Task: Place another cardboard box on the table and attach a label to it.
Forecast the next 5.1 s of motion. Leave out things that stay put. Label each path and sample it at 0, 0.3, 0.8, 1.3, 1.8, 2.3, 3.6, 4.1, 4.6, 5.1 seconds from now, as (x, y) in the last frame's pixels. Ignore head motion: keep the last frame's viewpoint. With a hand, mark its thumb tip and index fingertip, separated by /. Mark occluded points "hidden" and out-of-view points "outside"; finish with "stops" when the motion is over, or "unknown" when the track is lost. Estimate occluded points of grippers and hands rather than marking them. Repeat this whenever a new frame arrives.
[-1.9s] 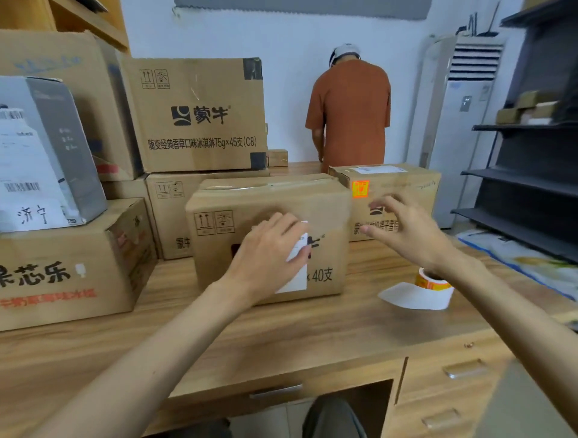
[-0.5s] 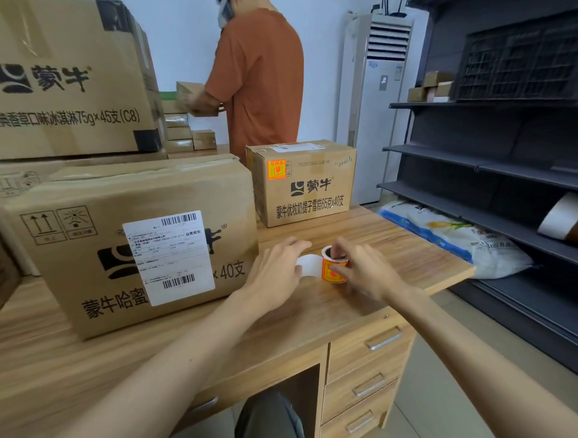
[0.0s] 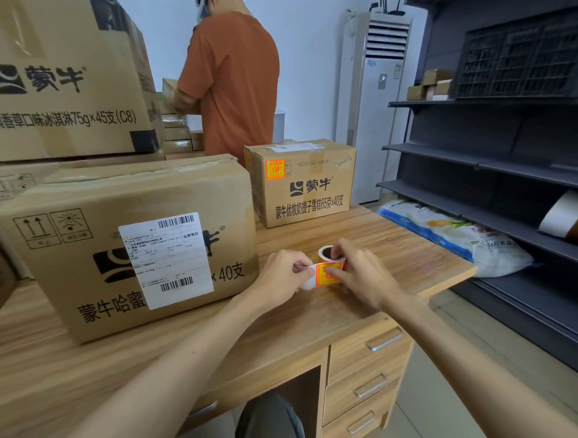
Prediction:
roll of orange labels: (331, 262) (327, 261) (328, 263) (329, 262) (329, 262) (329, 263) (327, 262) (324, 264) (321, 267) (317, 269)
orange fragile label: (329, 275) (323, 277) (321, 284) (322, 284) (322, 284) (321, 284) (340, 280) (340, 259) (252, 233) (123, 246)
left hand: (310, 269)/(313, 270) (305, 271)/(310, 276) (308, 275)/(317, 278) (314, 276)/(320, 277) (315, 278)/(322, 278) (312, 276)/(321, 278) (300, 264)/(306, 267) (308, 248)/(309, 242) (251, 232)/(253, 241) (107, 249)/(107, 257)
right hand: (326, 268)/(335, 257) (322, 277)/(336, 271) (313, 277)/(324, 280) (318, 276)/(326, 281) (322, 277)/(323, 279) (325, 276)/(323, 279) (357, 282)/(356, 287) (350, 265)/(353, 271) (260, 255)/(271, 259) (140, 232)/(144, 237)

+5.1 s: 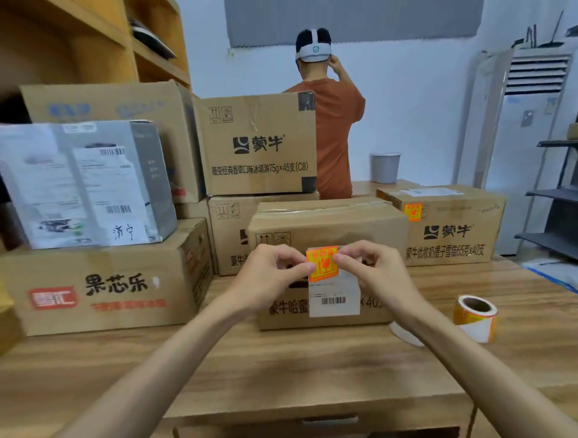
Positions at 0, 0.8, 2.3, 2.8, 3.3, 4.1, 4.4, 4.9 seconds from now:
cardboard box with white shipping slip: (329, 268) (329, 268) (329, 268) (329, 268) (329, 268) (333, 278) (335, 281) (300, 296)
orange fragile label: (322, 263) (270, 248) (269, 250) (270, 248) (269, 249) (298, 271) (318, 269) hidden
left hand: (313, 263)/(310, 269) (260, 241)/(257, 247) (261, 236)/(259, 226) (269, 259)/(255, 226) (260, 242)/(257, 229) (254, 221)/(257, 207) (268, 220)/(273, 210) (259, 267)/(256, 238)
right hand: (336, 254)/(337, 259) (277, 241)/(284, 248) (277, 235)/(290, 232) (276, 259)/(291, 230) (279, 235)/(290, 232) (300, 252)/(318, 246) (301, 277)/(336, 245) (337, 285)/(352, 228)

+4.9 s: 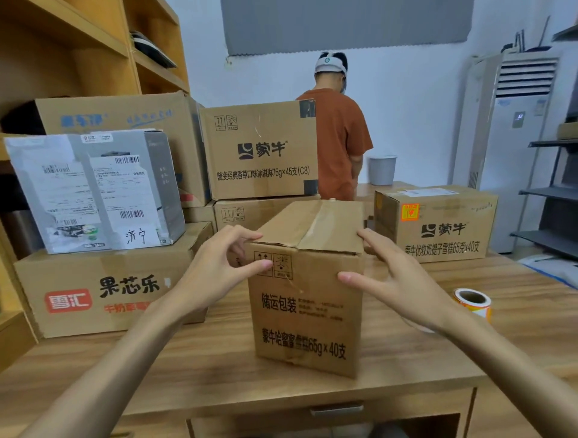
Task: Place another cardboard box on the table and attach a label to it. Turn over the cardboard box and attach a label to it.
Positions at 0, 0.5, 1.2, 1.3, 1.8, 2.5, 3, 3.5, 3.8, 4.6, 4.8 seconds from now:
cardboard box with white shipping slip: (307, 289) (299, 276) (301, 270) stops
roll of orange labels: (472, 304) (472, 304) (472, 304) (472, 304) (472, 308) (456, 310) stops
left hand: (268, 263)/(264, 237) (270, 254)/(257, 233) (421, 282)/(414, 273) (443, 300)/(439, 288) (426, 305)/(428, 312) (429, 303)/(434, 295) (439, 311)/(442, 315) (444, 312)/(452, 317) stops
right hand: (342, 277)/(353, 225) (339, 253)/(335, 223) (434, 282)/(439, 283) (453, 293)/(458, 294) (472, 317)/(475, 306) (458, 317)/(463, 308) (454, 318)/(458, 305) (449, 322)/(457, 322) (450, 317)/(460, 324) stops

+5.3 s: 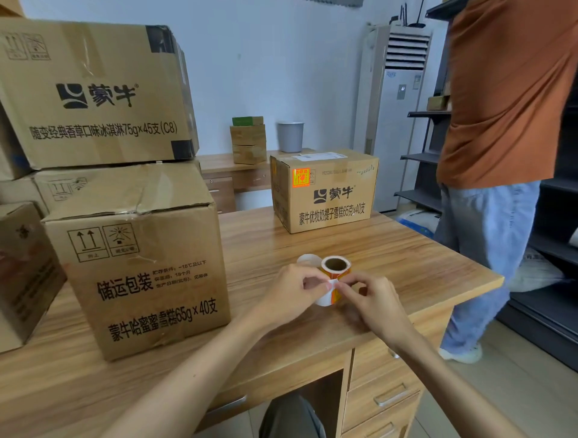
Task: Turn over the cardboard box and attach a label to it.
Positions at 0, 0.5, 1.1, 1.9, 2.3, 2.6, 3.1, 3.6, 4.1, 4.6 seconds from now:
orange fragile label: (334, 291) (347, 287) (362, 273) (234, 248) (142, 262) (101, 254) (86, 247) stops
left hand: (328, 281)/(337, 285) (317, 275)/(322, 277) (317, 264)/(319, 260) (221, 248)/(224, 253) (110, 266)/(112, 269) (79, 256)/(75, 263) (64, 242)/(59, 256) (64, 239)/(41, 250) (65, 222)/(63, 211) (79, 252)/(58, 217)
right hand: (337, 284)/(335, 289) (359, 289)/(359, 296) (377, 280)/(382, 287) (237, 264)/(257, 266) (164, 261)/(169, 265) (124, 249)/(131, 258) (106, 239)/(121, 250) (101, 239)/(128, 241) (94, 226)/(121, 212) (95, 255)/(122, 214)

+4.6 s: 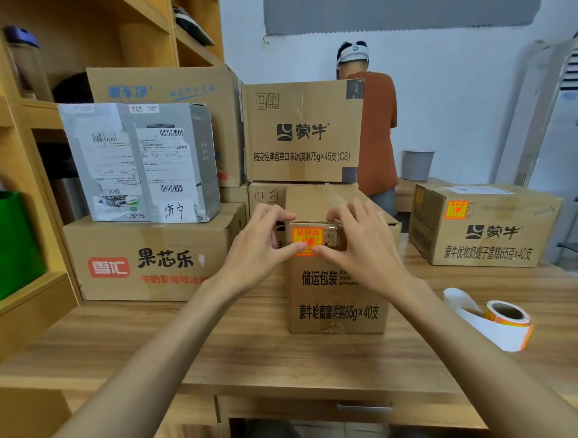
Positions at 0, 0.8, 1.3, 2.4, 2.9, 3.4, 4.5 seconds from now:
cardboard box with white shipping slip: (340, 265) (340, 265) (336, 264) (343, 267) (388, 234) (499, 156) (497, 156)
orange fragile label: hidden hidden hidden (297, 244) (336, 199) (444, 113) (467, 121)
left hand: (306, 244)/(295, 217) (296, 231)/(297, 221) (287, 232)/(292, 218) (306, 261)/(266, 225) (350, 232)/(313, 188) (453, 147)/(429, 115) (475, 143)/(448, 121)
right hand: (313, 248)/(332, 222) (321, 229)/(334, 225) (365, 249)/(370, 216) (405, 235)/(410, 234) (452, 218)/(461, 203) outside (554, 151)/(567, 143)

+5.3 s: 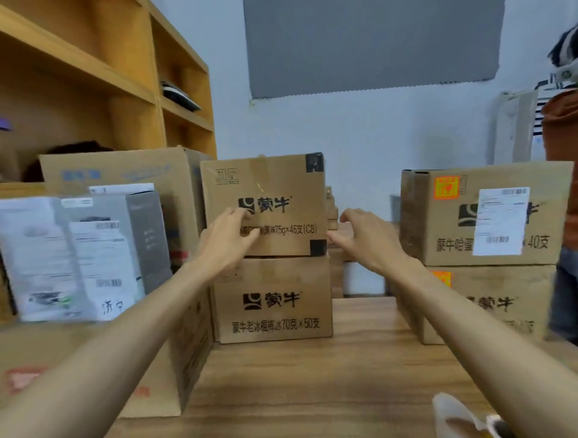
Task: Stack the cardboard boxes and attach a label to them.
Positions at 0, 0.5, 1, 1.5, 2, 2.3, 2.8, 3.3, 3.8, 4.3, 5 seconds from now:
cardboard box with black taped corners: (266, 206) (274, 208) (278, 206) (302, 205) (316, 257) (310, 301) (302, 352) (302, 355) (294, 368) stops
roll of orange labels: (501, 429) (501, 429) (501, 429) (501, 429) (501, 429) (501, 429) (501, 429) (501, 429) (501, 429) outside outside
left hand: (259, 228)/(252, 216) (225, 230)/(211, 213) (234, 227)/(209, 214) (250, 232)/(233, 212) (244, 308)/(218, 261) (236, 356)/(212, 308) (243, 397)/(216, 350) (245, 399)/(223, 346) (344, 434)/(338, 412) outside outside/(472, 407)
right hand: (326, 230)/(343, 226) (299, 229)/(327, 220) (299, 223)/(325, 223) (336, 226)/(370, 227) (374, 303)/(417, 294) (366, 348)/(409, 338) (359, 396)/(395, 378) (361, 397)/(390, 383) (453, 423)/(464, 413) outside outside

